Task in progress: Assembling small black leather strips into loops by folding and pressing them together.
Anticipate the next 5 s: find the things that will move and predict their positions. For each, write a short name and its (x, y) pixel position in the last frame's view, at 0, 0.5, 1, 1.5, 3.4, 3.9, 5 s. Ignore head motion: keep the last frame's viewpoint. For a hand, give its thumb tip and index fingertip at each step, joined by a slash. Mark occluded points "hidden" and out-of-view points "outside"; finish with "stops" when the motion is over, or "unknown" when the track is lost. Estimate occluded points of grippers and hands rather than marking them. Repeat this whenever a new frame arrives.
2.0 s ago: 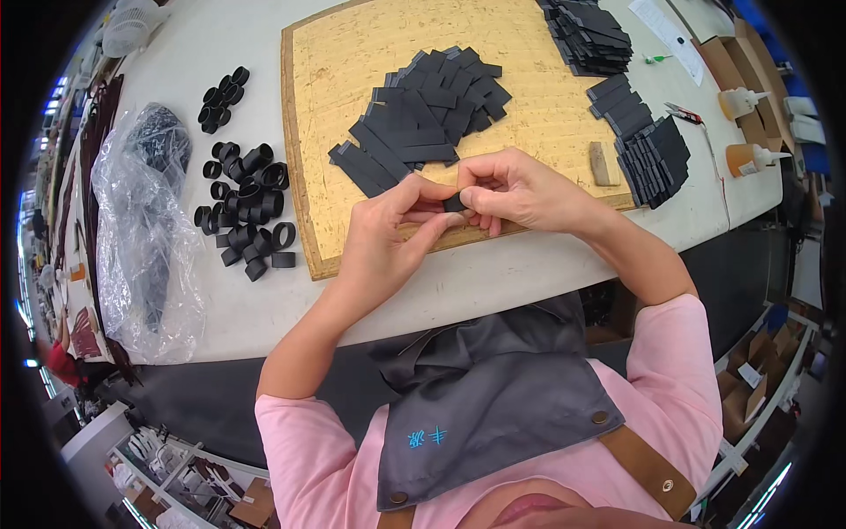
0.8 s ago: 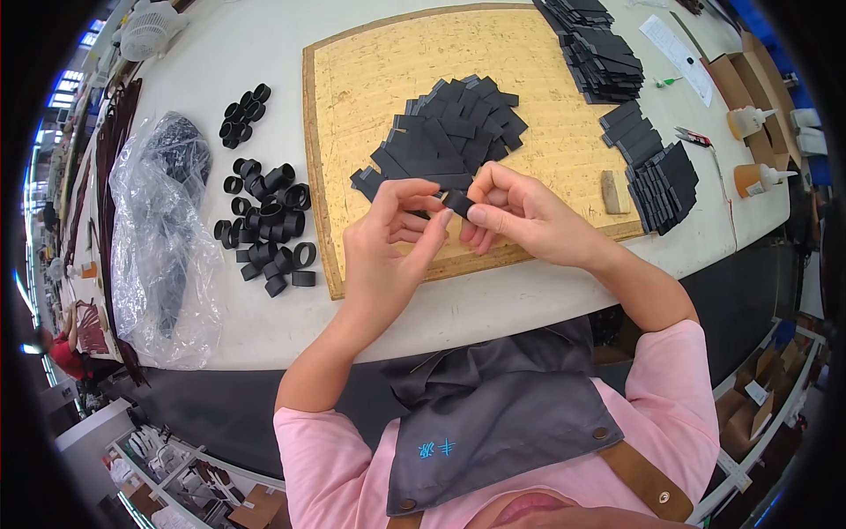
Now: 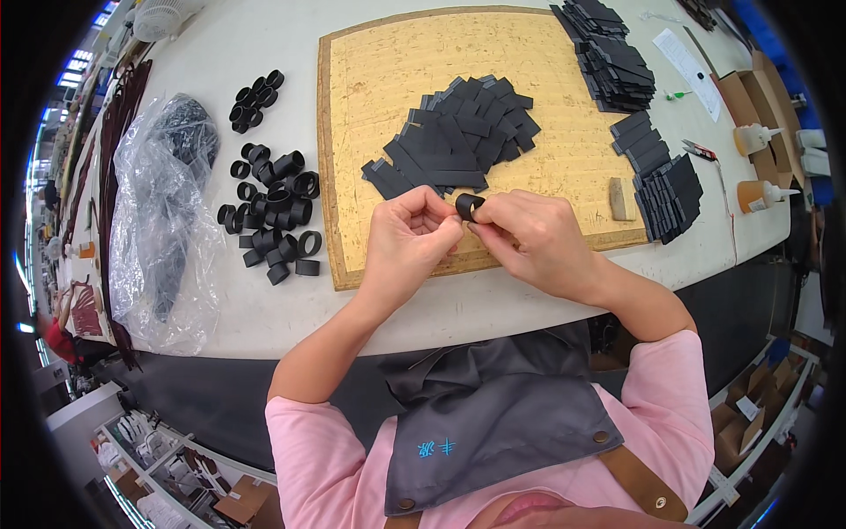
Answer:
black leather strip loop: (468, 206) (475, 194) (470, 208) (471, 197) (275, 224) hidden hidden
black leather strip loop: hidden hidden hidden hidden hidden (421, 176) (474, 216)
left hand: (456, 220)/(454, 223) (461, 207)/(465, 208) (460, 221)/(453, 228) (463, 212)/(462, 213) (304, 215)/(288, 203) (405, 197)/(403, 186) (455, 221)/(462, 224)
right hand: (480, 225)/(487, 219) (484, 214)/(494, 209) (480, 226)/(488, 219) (482, 215)/(485, 212) (456, 191)/(445, 169) (440, 161)/(454, 161) (496, 179)/(494, 195)

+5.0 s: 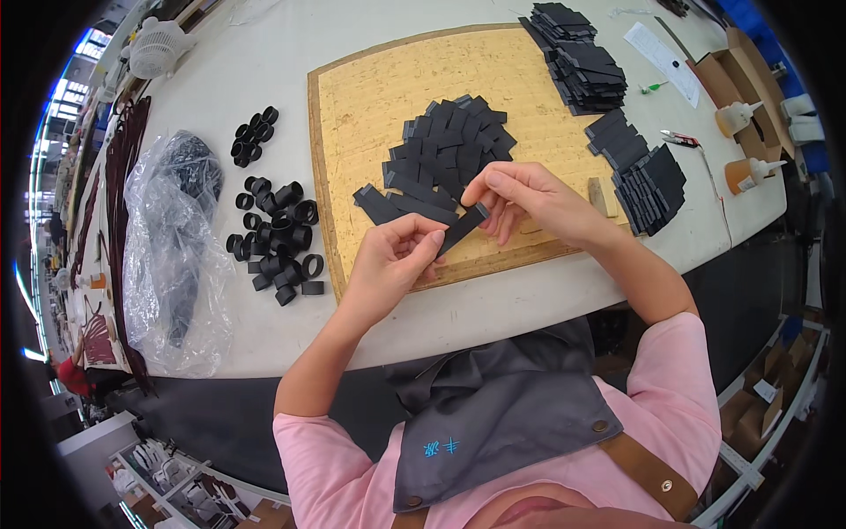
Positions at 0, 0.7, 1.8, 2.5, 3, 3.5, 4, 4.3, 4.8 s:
black leather strip loop: (460, 229) (460, 245) (457, 242) (457, 242) (456, 242) (455, 239) (450, 236) (456, 246) (458, 235)
left hand: (442, 235)/(450, 238) (452, 252)/(455, 244) (445, 239)/(444, 238) (445, 239)/(444, 238) (445, 238)/(443, 238) (442, 255)/(443, 244) (438, 256)/(444, 242) (453, 257)/(452, 238) (452, 250)/(444, 234)
right hand: (476, 193)/(476, 208) (480, 238)/(465, 228) (464, 235)/(469, 232) (463, 235)/(469, 232) (462, 233)/(469, 232) (472, 249)/(472, 235) (470, 250)/(462, 236) (465, 246)/(470, 239) (470, 246)/(458, 230)

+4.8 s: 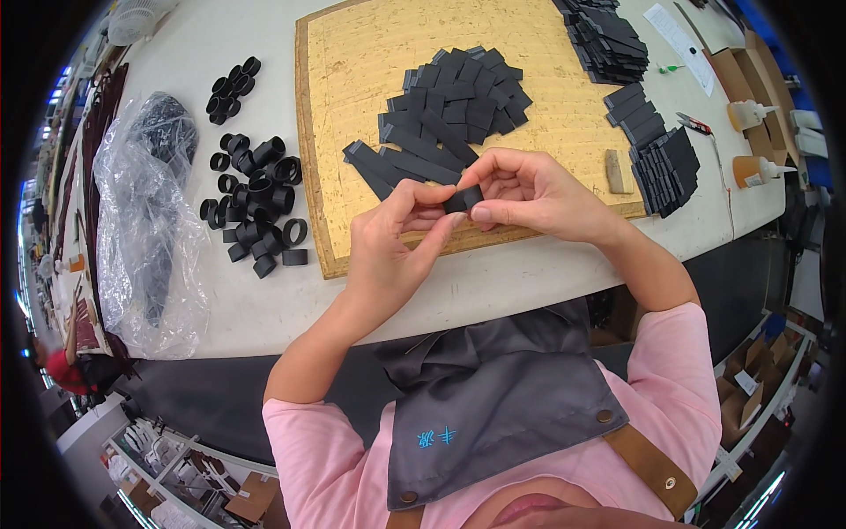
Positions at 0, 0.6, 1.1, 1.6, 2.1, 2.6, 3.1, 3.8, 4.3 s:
black leather strip loop: (463, 200) (462, 200) (473, 211) (469, 213) (477, 211) (464, 212) (453, 204) (448, 207) (447, 208)
left hand: (455, 216)/(446, 198) (454, 218)/(446, 198) (460, 230)/(457, 209) (462, 228)/(460, 208) (469, 225)/(457, 208) (463, 223)/(456, 201) (458, 214)/(460, 210) stops
right hand: (477, 213)/(462, 194) (476, 211)/(462, 193) (472, 223)/(470, 222) (473, 219)/(477, 224) (466, 193)/(482, 218) (467, 215)/(481, 215) (468, 200)/(466, 194) (463, 203)/(465, 200) (462, 203)/(463, 203)

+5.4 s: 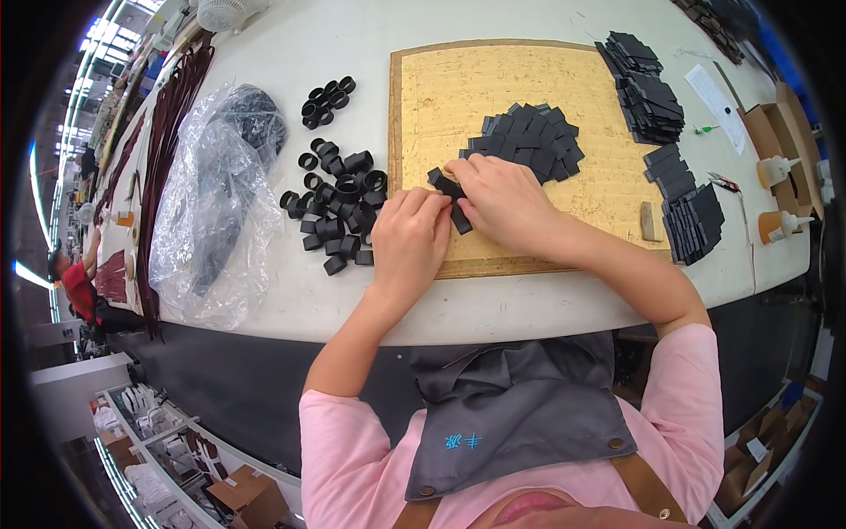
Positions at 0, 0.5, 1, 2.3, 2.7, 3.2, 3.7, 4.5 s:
black leather strip loop: (447, 185) (503, 151) (535, 221) (522, 255) (519, 241) stops
left hand: (445, 212)/(445, 203) (465, 201)/(468, 191) (514, 225)/(502, 218) (514, 252)/(515, 247) (511, 241)/(504, 238) (509, 237)/(501, 235) stops
right hand: (465, 198)/(462, 177) (523, 176)/(520, 168) (546, 209)/(542, 202) (534, 254)/(523, 249) (531, 237)/(527, 235) (526, 234)/(528, 234) unknown

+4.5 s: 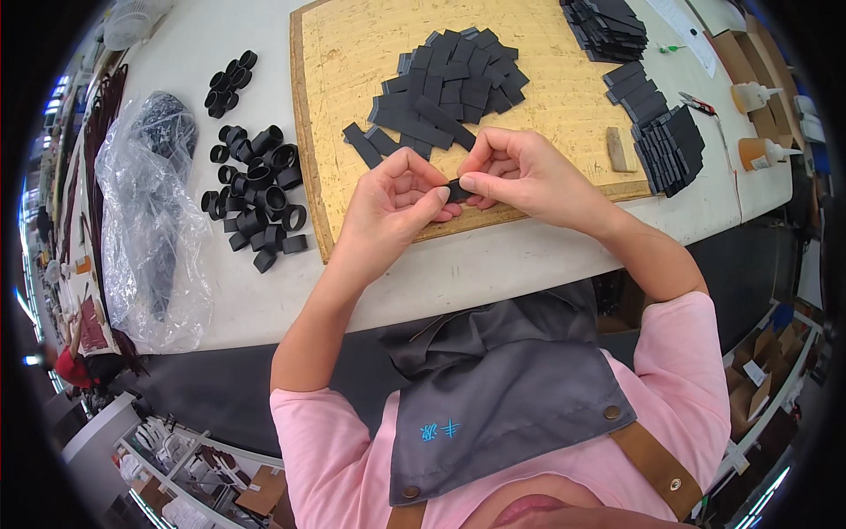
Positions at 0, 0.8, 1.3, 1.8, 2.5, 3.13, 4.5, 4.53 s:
black leather strip loop: (457, 190) (455, 183) (460, 186) (466, 188) (465, 185) (467, 190) (475, 192) (476, 194)
left hand: (444, 189)/(438, 187) (437, 205)/(445, 189) (448, 207)/(452, 190) (459, 208)/(448, 184) (456, 206)/(446, 184) (455, 210)/(451, 184) (462, 209)/(458, 184) (462, 209)/(459, 185)
right hand: (465, 182)/(472, 182) (475, 201)/(469, 182) (476, 197)/(474, 187) (481, 200)/(467, 182) (481, 196)/(464, 177) (480, 202)/(469, 186) (481, 198)/(476, 205) (481, 203)/(477, 209)

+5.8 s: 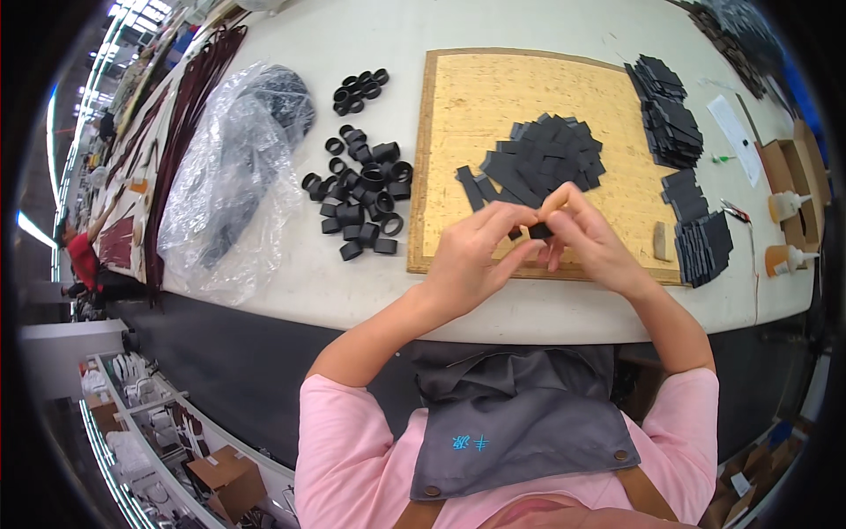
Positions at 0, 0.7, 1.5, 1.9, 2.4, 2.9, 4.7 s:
black leather strip loop: hidden (460, 188) (539, 225) (532, 220) (543, 256) (536, 257) (532, 239)
left hand: (524, 243)/(523, 219) (620, 519)/(671, 459) (528, 207)/(518, 211) (502, 205)/(492, 210) (533, 263)/(544, 260) (527, 248)/(529, 244) (524, 233)/(522, 230)
right hand: (548, 213)/(540, 229) (494, 210)/(479, 187) (556, 239)/(566, 236) (558, 223)/(549, 221) (550, 254)/(546, 248) (546, 255)/(537, 249) (538, 233)/(548, 233)

